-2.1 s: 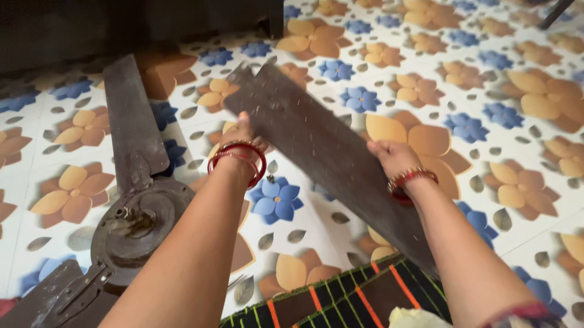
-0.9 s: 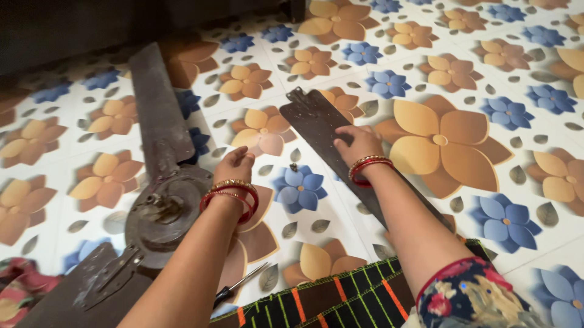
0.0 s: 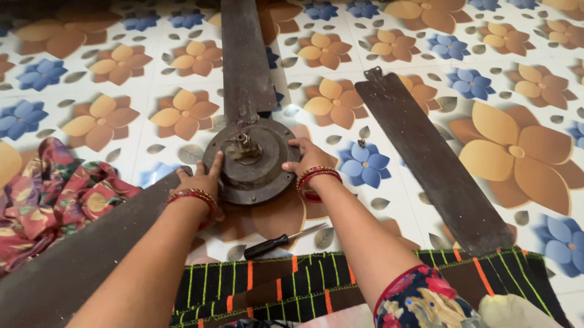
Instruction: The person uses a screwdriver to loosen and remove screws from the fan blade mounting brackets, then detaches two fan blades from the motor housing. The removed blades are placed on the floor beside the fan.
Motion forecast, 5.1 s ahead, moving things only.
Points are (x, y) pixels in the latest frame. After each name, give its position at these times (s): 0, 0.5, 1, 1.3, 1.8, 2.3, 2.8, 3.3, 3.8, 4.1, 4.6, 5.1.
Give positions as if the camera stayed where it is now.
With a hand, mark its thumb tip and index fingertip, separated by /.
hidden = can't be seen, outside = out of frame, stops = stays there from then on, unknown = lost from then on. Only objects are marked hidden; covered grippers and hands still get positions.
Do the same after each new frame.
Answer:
ceiling fan motor with two attached blades: (251, 160) (252, 164) (250, 162) (247, 158) (246, 157) (243, 162) stops
black-handled screwdriver: (284, 240) (284, 240) (284, 240) (284, 240) (284, 240) (284, 240) (284, 240) (298, 226) (318, 141) (312, 143) (309, 146) (304, 152)
left hand: (223, 224)/(222, 152) (211, 216)/(225, 151) (204, 176)/(221, 140) (247, 150)/(223, 113) (261, 185)/(283, 138) (257, 185)/(279, 154) (243, 207)/(275, 164) (255, 183)/(275, 164) (244, 206)/(278, 169) (251, 201)/(279, 174) (258, 188)/(278, 175) (275, 184)/(219, 144)
right hand: (286, 168)/(294, 143) (283, 180)/(290, 160) (276, 193)/(283, 176) (333, 159)/(332, 136) (336, 173)/(337, 138) (328, 202)/(326, 169) (291, 218)/(286, 213) (302, 229)/(290, 220) (318, 141)/(332, 110) (312, 139)/(326, 117) (304, 142)/(323, 122) (301, 131)/(309, 126)

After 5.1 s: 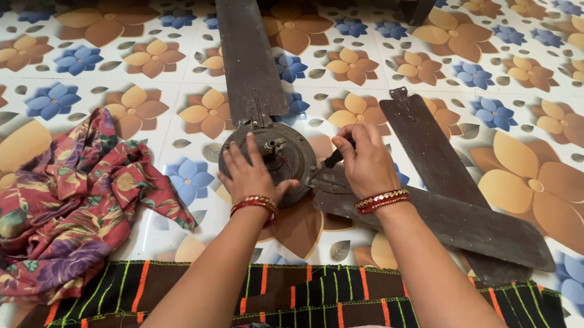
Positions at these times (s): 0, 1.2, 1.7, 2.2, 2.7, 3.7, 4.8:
black-handled screwdriver: (335, 158) (325, 157) (323, 156) (319, 158) (328, 156) (328, 155) (321, 151)
right hand: (335, 137)/(342, 133) (319, 143)/(324, 122) (319, 143)/(326, 126) (312, 145)/(321, 129) (332, 143)/(331, 121) (323, 144)/(335, 119) (333, 138)/(323, 121)

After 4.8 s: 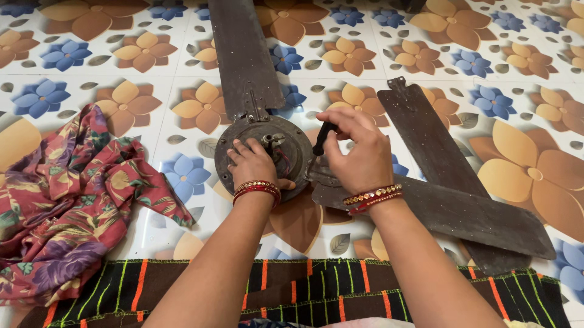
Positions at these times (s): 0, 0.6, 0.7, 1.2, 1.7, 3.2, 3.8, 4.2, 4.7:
right hand: (331, 133)/(321, 115) (319, 136)/(323, 107) (314, 136)/(325, 110) (323, 139)/(307, 123) (323, 137)/(317, 115) (321, 134)/(323, 113) (320, 132)/(323, 119) (333, 128)/(324, 109) (329, 131)/(319, 112)

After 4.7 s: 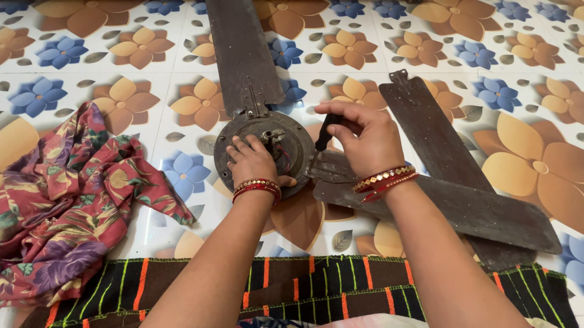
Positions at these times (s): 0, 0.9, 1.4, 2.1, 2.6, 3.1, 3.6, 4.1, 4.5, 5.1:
black-handled screwdriver: (323, 142) (328, 139) (330, 140) (327, 139) (323, 145) (324, 142) (320, 143) (340, 159) (355, 184) (349, 179)
right hand: (331, 128)/(321, 108) (329, 123)/(331, 106) (338, 124)/(329, 103) (322, 127)/(329, 103) (339, 132)/(324, 118) (327, 130)/(326, 101) (323, 138)/(320, 121) (320, 149)/(321, 144) (311, 169)/(309, 167) (318, 166)/(320, 158)

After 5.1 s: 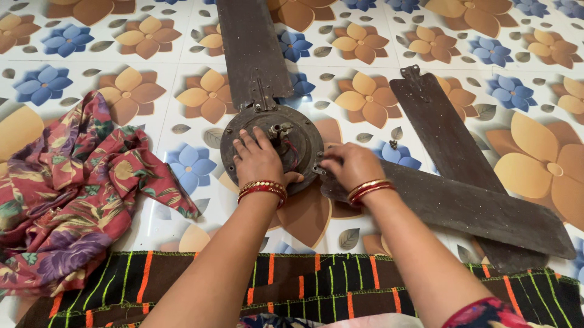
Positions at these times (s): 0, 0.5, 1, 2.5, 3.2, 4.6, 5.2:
black-handled screwdriver: (358, 177) (370, 183) (381, 187) (416, 164) (439, 164) (344, 138) (342, 137)
small metal screw: (317, 168) (314, 170) (315, 169) (367, 126) (395, 139) hidden hidden
left hand: (301, 180)/(251, 127) (315, 177)/(318, 172) (314, 166)/(314, 166) (364, 122)/(362, 124) (362, 146)/(359, 136) (292, 187)/(250, 124) (291, 188)/(256, 132)
right hand: (326, 164)/(328, 155) (345, 150)/(346, 145) (344, 151)/(345, 149) (374, 126)/(377, 118) (400, 138)/(400, 134) (347, 127)/(354, 111) (346, 128)/(348, 113)

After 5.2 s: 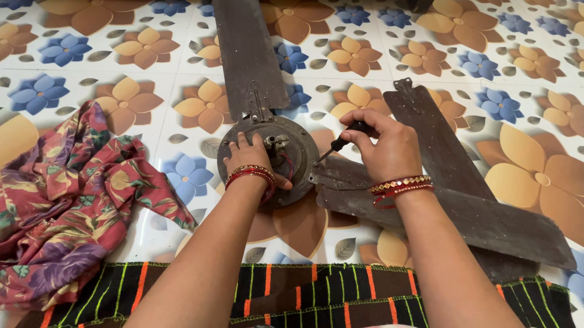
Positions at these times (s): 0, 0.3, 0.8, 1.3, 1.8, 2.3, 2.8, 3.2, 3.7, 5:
black-handled screwdriver: (340, 142) (338, 143) (338, 144) (336, 144) (336, 144) (334, 139) (335, 139) (340, 132) (323, 132) (332, 137)
right hand: (345, 133)/(346, 119) (341, 135)/(343, 121) (341, 138)/(338, 123) (338, 140)/(336, 126) (339, 141)/(336, 127) (337, 131)/(340, 109) (342, 134)/(337, 120) (347, 122)/(341, 111) (326, 89)/(319, 127) (334, 118)/(340, 118)

